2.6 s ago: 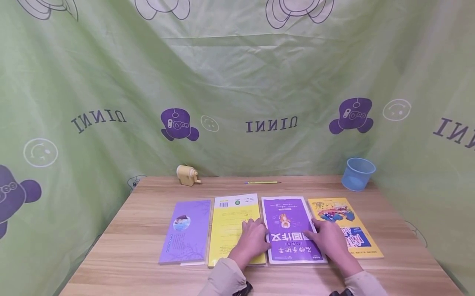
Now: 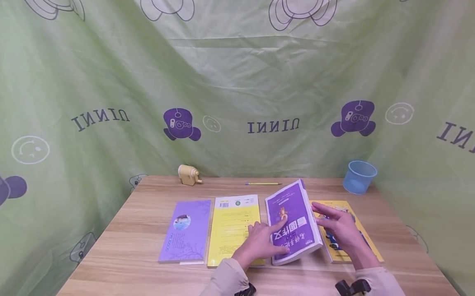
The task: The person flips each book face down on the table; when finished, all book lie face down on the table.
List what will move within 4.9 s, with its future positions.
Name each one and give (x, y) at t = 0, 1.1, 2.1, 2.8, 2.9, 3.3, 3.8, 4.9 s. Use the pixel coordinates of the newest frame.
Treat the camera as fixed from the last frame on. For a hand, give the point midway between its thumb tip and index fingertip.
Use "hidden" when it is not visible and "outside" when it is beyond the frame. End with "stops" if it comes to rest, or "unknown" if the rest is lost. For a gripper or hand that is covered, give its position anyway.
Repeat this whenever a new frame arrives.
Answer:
dark purple book with white border: (292, 222) (297, 220) (302, 220) (304, 220) (304, 220) (301, 220) (291, 222) (288, 226)
left hand: (290, 237) (300, 234) (305, 234) (306, 233) (305, 233) (301, 220) (286, 213) (270, 227)
right hand: (315, 212) (311, 222) (311, 220) (311, 217) (310, 217) (308, 217) (297, 224) (299, 234)

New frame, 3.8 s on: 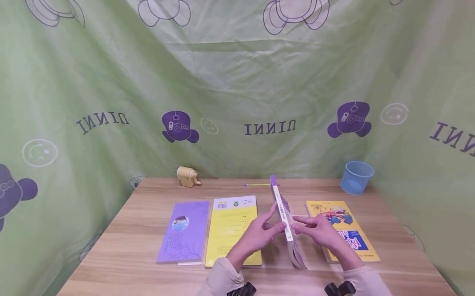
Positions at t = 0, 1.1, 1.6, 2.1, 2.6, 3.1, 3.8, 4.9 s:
left hand: (282, 213) (266, 228) (267, 241) (266, 244) (264, 247) (265, 242) (270, 240) (312, 236)
right hand: (294, 224) (295, 234) (301, 235) (302, 236) (303, 237) (303, 234) (305, 231) (335, 223)

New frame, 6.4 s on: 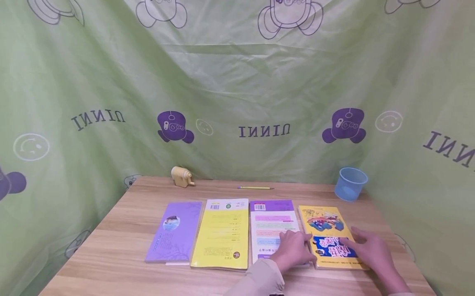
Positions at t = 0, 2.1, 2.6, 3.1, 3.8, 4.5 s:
left hand: (317, 250) (332, 250) (341, 241) (339, 234) (330, 223) (324, 224)

